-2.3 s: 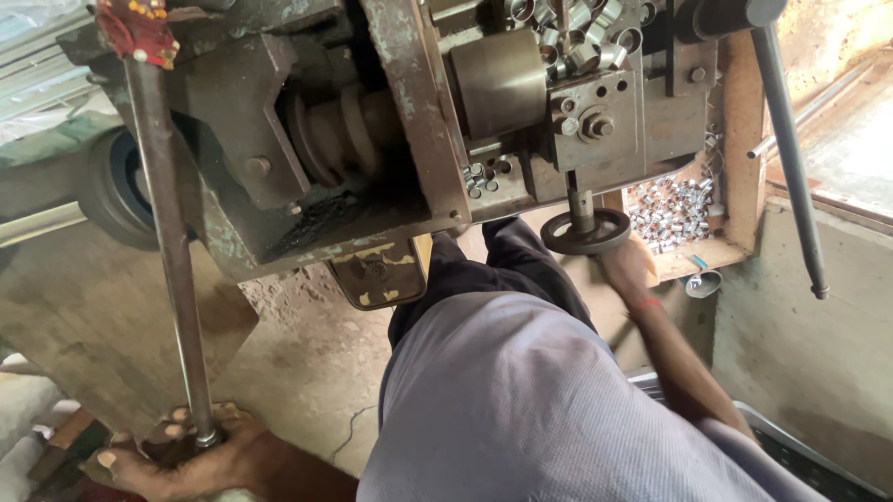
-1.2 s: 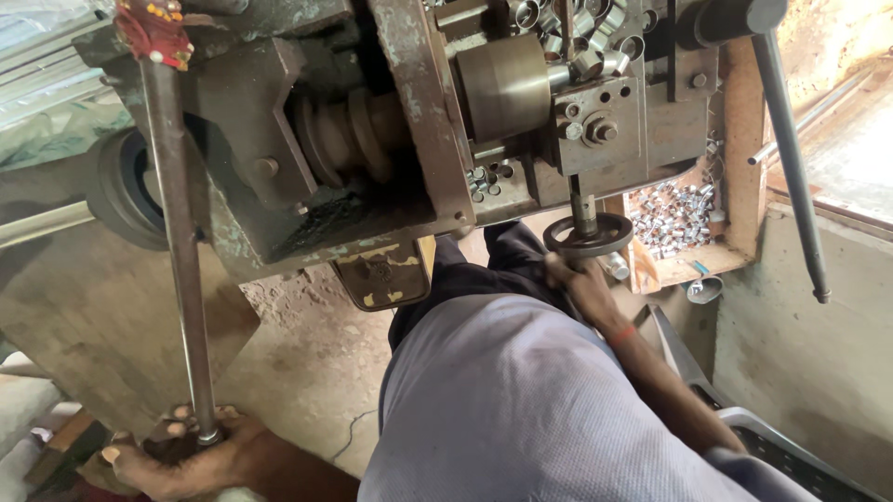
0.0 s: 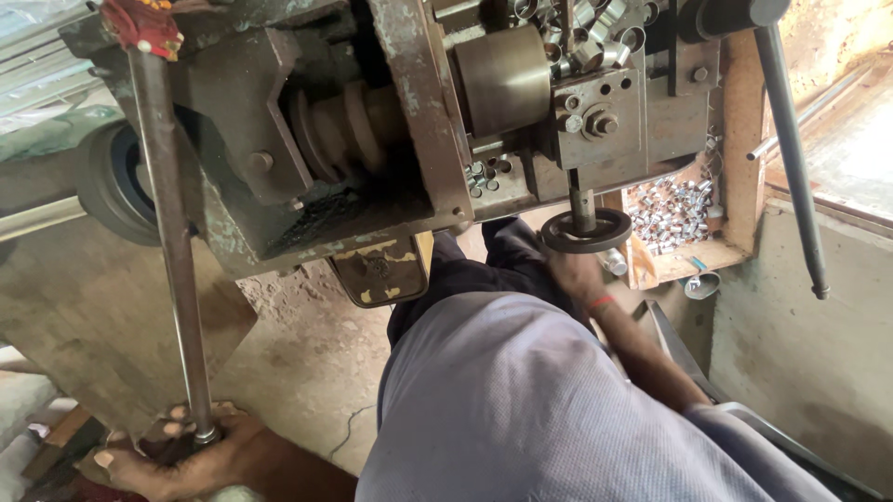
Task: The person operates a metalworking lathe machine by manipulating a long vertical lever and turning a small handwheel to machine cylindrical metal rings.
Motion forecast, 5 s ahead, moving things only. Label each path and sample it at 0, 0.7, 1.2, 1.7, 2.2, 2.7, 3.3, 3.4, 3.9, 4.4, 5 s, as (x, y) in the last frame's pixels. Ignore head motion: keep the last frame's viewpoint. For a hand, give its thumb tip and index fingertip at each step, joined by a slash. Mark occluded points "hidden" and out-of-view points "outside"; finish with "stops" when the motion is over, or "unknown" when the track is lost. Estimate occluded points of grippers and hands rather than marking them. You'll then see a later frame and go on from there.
left hand: (179, 412)/(109, 457) (170, 416)/(101, 460) (164, 411)/(93, 454) (103, 463)/(112, 436) (184, 409)/(105, 452) (182, 410)/(94, 465) (157, 429)/(105, 451) (170, 415)/(110, 458) (174, 416)/(119, 453) (186, 425)/(129, 454) (178, 417)/(114, 459)
right hand: (544, 243)/(545, 237) (553, 244)/(554, 241) (544, 253)/(543, 266) (650, 225)/(604, 251) (581, 244)/(559, 264) (551, 266)/(552, 271) (608, 244)/(597, 229) (579, 238)/(568, 228) (638, 230)/(594, 231) (649, 222)/(611, 258) (572, 274)/(554, 273)

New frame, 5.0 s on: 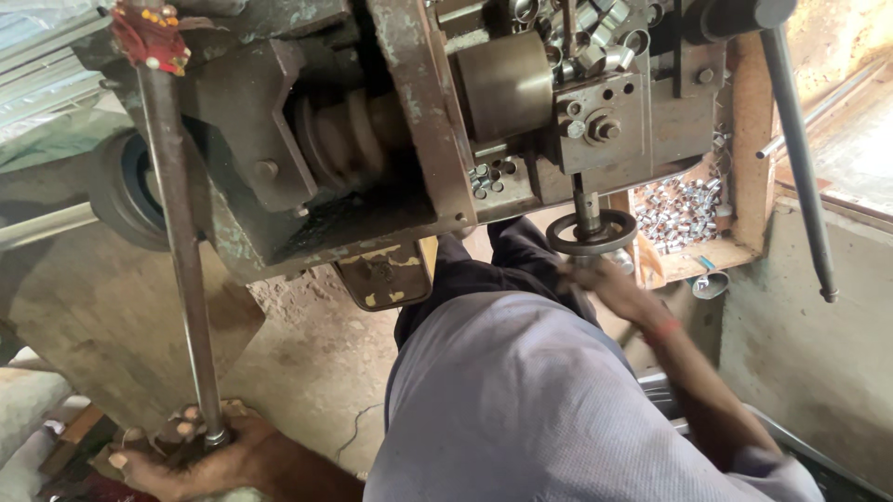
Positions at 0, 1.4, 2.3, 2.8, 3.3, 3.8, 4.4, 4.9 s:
left hand: (195, 415)/(134, 456) (180, 410)/(112, 455) (193, 412)/(125, 454) (195, 414)/(127, 456) (146, 449)/(102, 460) (181, 416)/(118, 439) (171, 422)/(119, 458) (177, 453)/(123, 477)
right hand: (583, 275)/(565, 274) (658, 228)/(611, 241) (601, 271)/(584, 275) (554, 257)/(559, 259) (596, 247)/(579, 260) (654, 226)/(608, 253) (563, 243)/(564, 231) (603, 252)/(595, 245)

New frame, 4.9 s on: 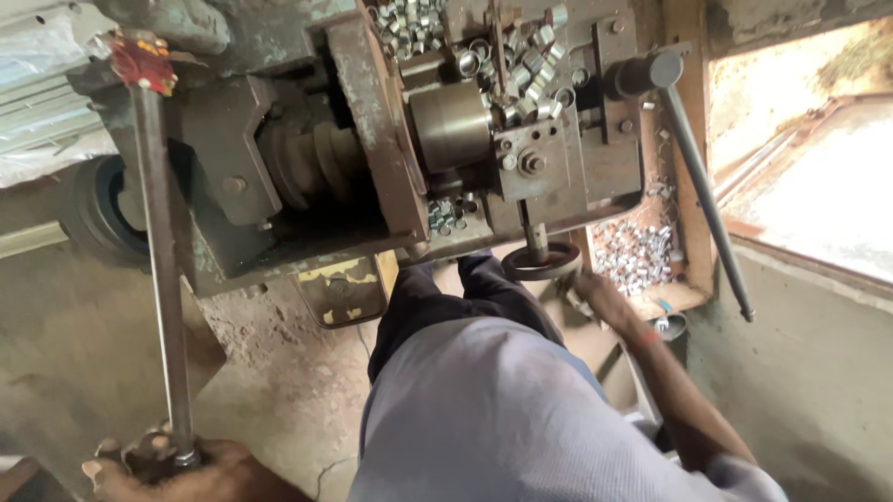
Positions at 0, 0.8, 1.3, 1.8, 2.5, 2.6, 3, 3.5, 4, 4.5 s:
long steel lever with red cloth: (166, 273) (192, 246) (195, 255) (193, 253) (195, 253) (198, 255) (203, 255) (188, 253) (177, 257) (181, 253)
bunch of cut metal rings: (532, 77) (532, 77) (513, 65) (505, 63) (495, 71) (499, 80) (504, 89) (502, 91) (473, 81) (470, 70)
left hand: (141, 452)/(85, 470) (279, 380)/(233, 354) (279, 373)/(246, 350) (277, 375)/(241, 353) (278, 378)/(241, 358) (277, 377)/(241, 360) (280, 377)/(241, 360) (273, 380)/(244, 370) (261, 380)/(250, 381) (267, 379)/(246, 373)
right hand: (562, 283)/(555, 278) (574, 140)/(603, 36) (552, 107)/outside (519, 75)/outside (520, 74)/(507, 35) (502, 71)/(490, 47) (523, 58)/(519, 20) (529, 49)/(526, 21) (472, 89)/(486, 51) (483, 54)/(473, 32)

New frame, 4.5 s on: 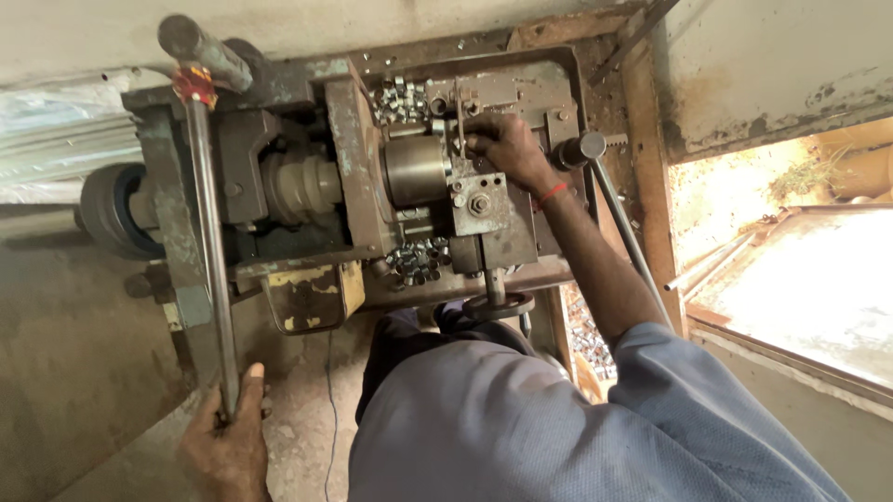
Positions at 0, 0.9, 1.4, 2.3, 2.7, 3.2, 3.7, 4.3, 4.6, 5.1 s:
left hand: (257, 377)/(239, 373) (260, 376)/(245, 373) (261, 375)/(251, 381) (268, 383)/(248, 375) (265, 382)/(250, 378) (267, 383)/(248, 376) (270, 377)/(256, 376) (270, 384)/(260, 369) (265, 394)/(248, 369) (268, 401)/(246, 363)
right hand: (470, 141)/(463, 126) (469, 137)/(452, 113) (499, 133)/(489, 123) (519, 159)/(532, 140) (573, 208)/(573, 199) (582, 142)/(613, 128) (597, 167)/(588, 155) (428, 275)/(411, 254) (412, 241)/(404, 205) (378, 216)/(378, 189)

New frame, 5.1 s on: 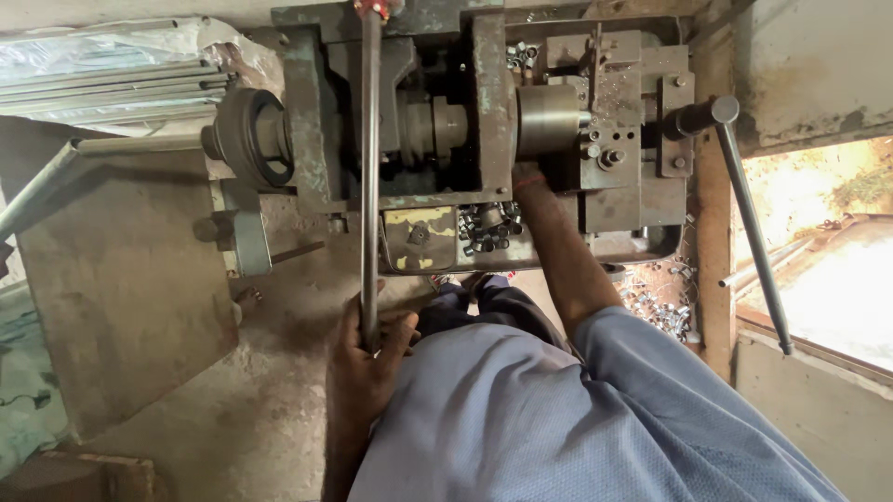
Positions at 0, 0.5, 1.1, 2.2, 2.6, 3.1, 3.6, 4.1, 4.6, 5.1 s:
long steel lever with red cloth: (370, 184) (354, 178) (290, 190) hidden hidden hidden hidden outside (430, 75) (372, 132)
dark lever with round hub: (755, 234) (755, 234) (755, 234) (553, 230) (599, 134) (585, 160) (615, 198) (711, 250) (698, 231) (727, 203)
left hand: (411, 318)/(384, 282) (402, 318)/(374, 282) (366, 336)/(355, 291) (806, 217)/(821, 204) outside outside outside (657, 218)/(666, 190) (422, 179)/(406, 143) (345, 280)/(327, 265)
right hand: (477, 165)/(477, 139) (484, 150)/(482, 126) (604, 243)/(633, 214) (547, 240)/(554, 256) (582, 219)/(598, 214) (584, 199)/(592, 205) (595, 220)/(603, 232) (688, 269)/(698, 290) (691, 242)/(706, 267) (721, 194)/(727, 209)

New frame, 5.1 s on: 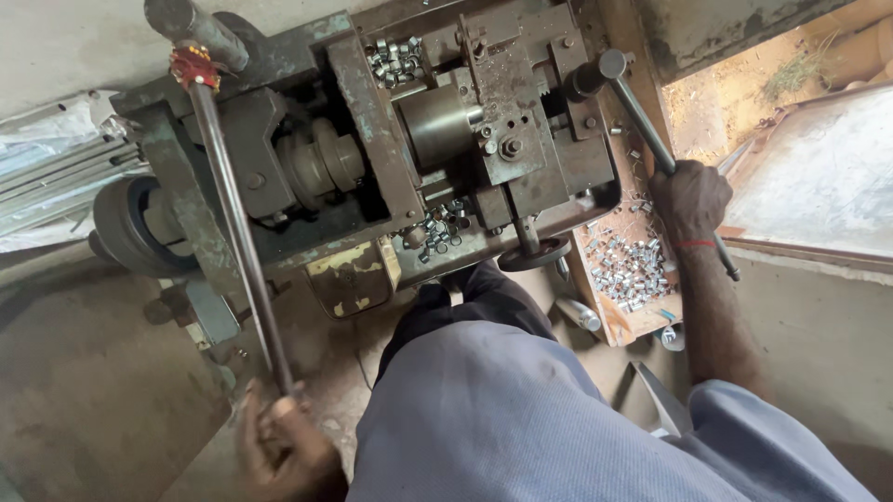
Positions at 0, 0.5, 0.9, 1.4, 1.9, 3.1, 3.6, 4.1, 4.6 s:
long steel lever with red cloth: (244, 248) (224, 282) (214, 287) (198, 312) (183, 324) (189, 323) (186, 320) (188, 307) (184, 321)
small black handwheel: (533, 252) (533, 252) (533, 252) (544, 275) (541, 275) (541, 275) (538, 267) (543, 264) (533, 272)
dark lever with round hub: (670, 167) (674, 173) (667, 189) stops
left hand: (273, 403)/(252, 389) (156, 495)/(173, 459) outside/(125, 493) outside outside outside (148, 500)/outside (165, 491)/outside outside
right hand: (660, 163)/(670, 175) (639, 158)/(663, 141) (604, 265)/(617, 225) (546, 280)/(548, 268) (518, 308)/(513, 320) (520, 307)/(524, 324) (572, 274)/(540, 299) (597, 264)/(562, 294) (564, 272)/(551, 305)

